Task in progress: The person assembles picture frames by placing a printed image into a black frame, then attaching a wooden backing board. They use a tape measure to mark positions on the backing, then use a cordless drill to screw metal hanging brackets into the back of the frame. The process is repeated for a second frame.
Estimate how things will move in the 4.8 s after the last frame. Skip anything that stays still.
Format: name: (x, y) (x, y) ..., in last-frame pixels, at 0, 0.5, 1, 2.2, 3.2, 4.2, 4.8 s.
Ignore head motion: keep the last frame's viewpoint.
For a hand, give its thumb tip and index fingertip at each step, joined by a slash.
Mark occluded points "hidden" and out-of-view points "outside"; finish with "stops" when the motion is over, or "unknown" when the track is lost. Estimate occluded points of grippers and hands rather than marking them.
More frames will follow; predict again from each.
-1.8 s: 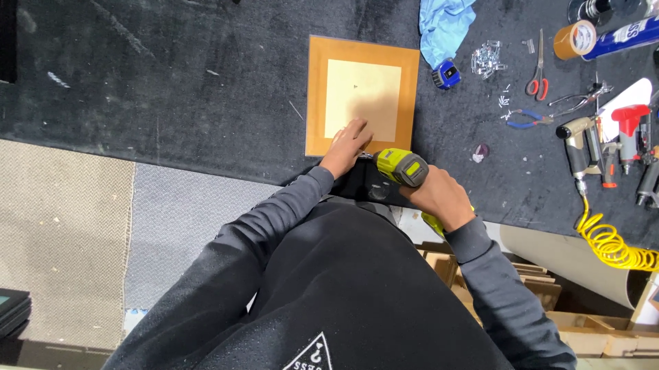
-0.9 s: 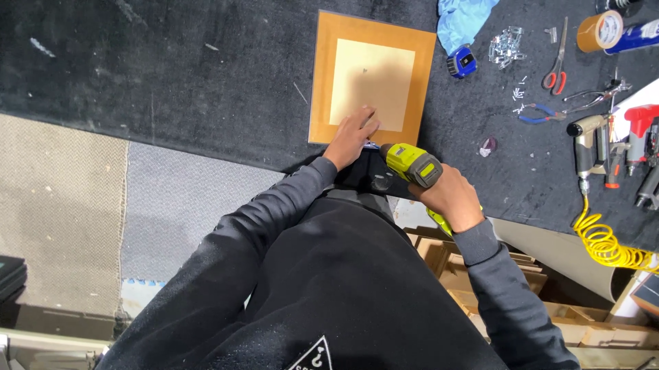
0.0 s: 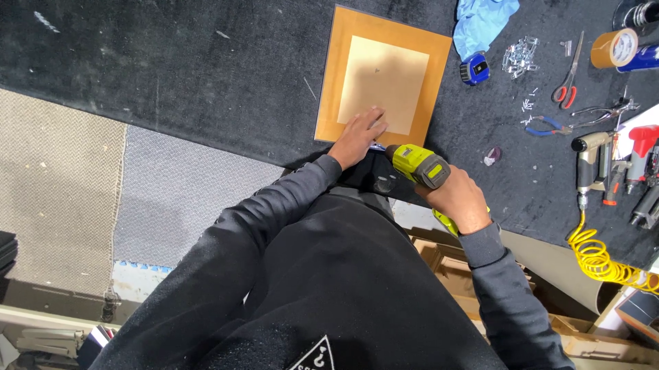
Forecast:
lime green cordless drill: (423, 171) (426, 175) (424, 177) (421, 177) (474, 206) (452, 222) (446, 223)
left hand: (375, 139)/(389, 124) (378, 144)/(375, 138) (379, 146)/(373, 139) (379, 143)/(374, 136) (373, 147)/(370, 140) (371, 67)/(379, 65) (367, 71)/(377, 68)
right hand: (412, 185)/(436, 176) (413, 189)/(434, 177) (415, 190)/(426, 164) (422, 192)/(417, 156) (456, 216)/(453, 207) (438, 233)/(451, 215) (431, 236)/(448, 217)

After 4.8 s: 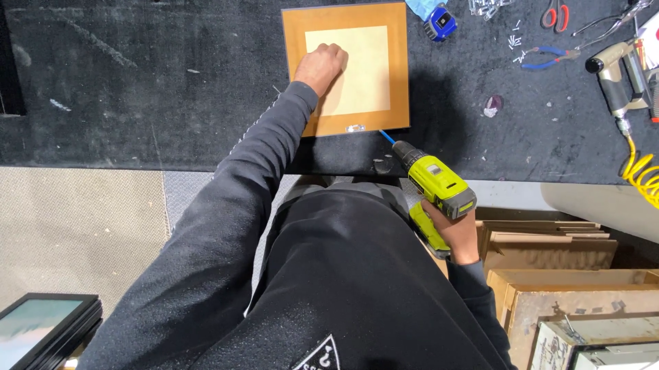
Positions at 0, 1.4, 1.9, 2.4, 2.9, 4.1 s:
lime green cordless drill: (438, 187) (412, 176) (400, 150) (386, 143) (375, 144) (375, 137)
left hand: (326, 66)/(334, 60) (343, 136)/(347, 126) (345, 135)/(358, 128) (339, 137)/(357, 128) (339, 138)/(356, 126) (297, 121)/(300, 103)
right hand: (423, 205)/(440, 181) (405, 198)/(406, 187) (389, 166)/(398, 150) (378, 155)/(391, 145) (368, 156)/(384, 149) (379, 155)/(384, 135)

